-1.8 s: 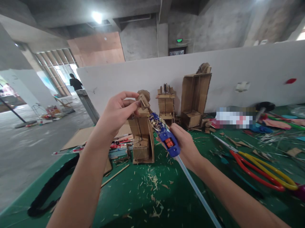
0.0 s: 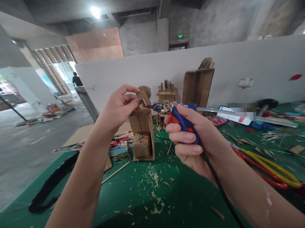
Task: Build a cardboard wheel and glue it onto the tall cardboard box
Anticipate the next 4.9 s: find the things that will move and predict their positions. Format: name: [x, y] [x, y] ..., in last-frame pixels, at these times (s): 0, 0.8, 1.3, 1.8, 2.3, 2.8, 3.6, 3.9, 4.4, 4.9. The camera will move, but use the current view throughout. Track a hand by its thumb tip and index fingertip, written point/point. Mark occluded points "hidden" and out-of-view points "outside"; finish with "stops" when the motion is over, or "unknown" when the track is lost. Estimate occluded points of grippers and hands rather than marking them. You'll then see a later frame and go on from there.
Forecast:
blue hot glue gun: [181, 114] [184, 112] [189, 112] [188, 113] [187, 114] [187, 114] [179, 114] [181, 112] [183, 111] [186, 113]
right hand: [177, 107]/[172, 116] [188, 97]/[175, 110] [192, 98]/[181, 106] [181, 110]/[176, 120] [179, 113]/[175, 121] [180, 114]/[175, 120] [172, 122]/[168, 126] [173, 118]/[168, 123] [174, 114]/[169, 120] [176, 125]/[172, 126]

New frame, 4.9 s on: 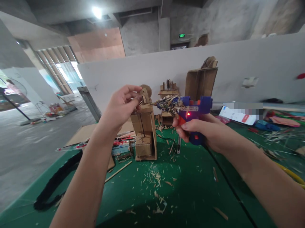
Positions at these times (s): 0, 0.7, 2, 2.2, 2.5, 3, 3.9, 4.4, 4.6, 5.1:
blue hot glue gun: [191, 112] [169, 129] [171, 131] [168, 131] [164, 132] [165, 131] [188, 135] [200, 148] [198, 147] hidden
right hand: [180, 124]/[176, 126] [169, 135]/[173, 133] [173, 132]/[174, 131] [171, 132]/[173, 132] [165, 135]/[169, 134] [167, 134]/[170, 134] [193, 135]/[189, 130] [208, 151]/[209, 151] [204, 150]/[204, 150] [176, 130]/[175, 117]

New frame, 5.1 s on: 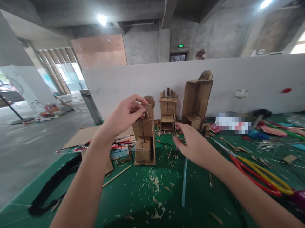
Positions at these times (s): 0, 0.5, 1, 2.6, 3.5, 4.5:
tall printed cardboard box with wheel: [144, 138] [144, 138] [145, 139] [150, 136] stops
left hand: [147, 111]/[148, 106] [146, 111]/[148, 107] [148, 111]/[149, 107] [147, 117]/[147, 107] [141, 109]/[140, 104] [140, 111]/[139, 105]
right hand: [176, 137]/[175, 124] [162, 114]/[155, 105] [159, 119]/[152, 107] unknown

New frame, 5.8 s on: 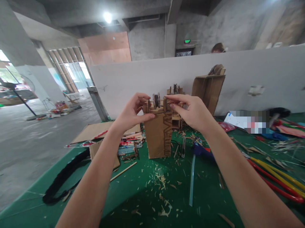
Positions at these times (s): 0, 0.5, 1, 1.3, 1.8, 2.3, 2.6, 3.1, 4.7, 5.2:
red and yellow scissors: [269, 174] [269, 174] [269, 174] [269, 174] [269, 174] [269, 174] [269, 174] [269, 174] [262, 152] [200, 141]
left hand: [154, 117]/[150, 101] [153, 116]/[149, 101] [145, 110]/[145, 101] [145, 111]/[145, 101] [146, 111]/[146, 101] [146, 110]/[146, 101] [145, 108]/[148, 100] [163, 114]/[169, 95] [154, 119]/[149, 94] [148, 108]/[144, 95]
right hand: [172, 105]/[164, 97] [173, 105]/[164, 92] [172, 106]/[160, 97] [172, 106]/[160, 98] [172, 106]/[160, 98] [172, 106]/[160, 98] [173, 105]/[160, 98] [181, 100]/[167, 89] [249, 147]/[260, 146] [191, 137]/[185, 139]

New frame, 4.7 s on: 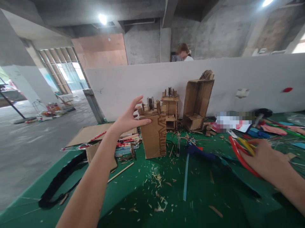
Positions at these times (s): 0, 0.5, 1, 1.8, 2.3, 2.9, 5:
tall printed cardboard box with wheel: [153, 133] [151, 130] [150, 130] stops
red and yellow scissors: [242, 148] [188, 140] [168, 138] [164, 141] [163, 140] [162, 139] hidden
left hand: [149, 121]/[145, 98] [144, 111]/[140, 99] [142, 110]/[137, 97] [146, 113]/[143, 95] [148, 110]/[153, 97] [147, 108]/[152, 102] [147, 108]/[151, 103]
right hand: [234, 145]/[243, 143] [183, 137]/[179, 139] [161, 143]/[166, 137] [159, 143]/[162, 138] [158, 143]/[161, 137] [158, 142]/[162, 140] unknown

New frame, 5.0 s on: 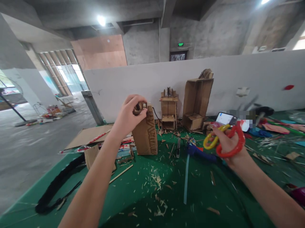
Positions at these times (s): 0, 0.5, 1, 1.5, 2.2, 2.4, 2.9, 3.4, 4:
tall printed cardboard box with wheel: [146, 131] [147, 131] [146, 132] [144, 130] [156, 137] [158, 140] [157, 143] [160, 136] [159, 136]
red and yellow scissors: hidden [247, 141] hidden hidden [244, 161] stops
left hand: [145, 109]/[149, 104] [145, 110]/[149, 104] [146, 110]/[144, 94] [133, 106]/[126, 87] [150, 121]/[151, 102] [153, 123]/[155, 102] [149, 119]/[153, 105] [155, 125]/[156, 108] [154, 125]/[153, 108]

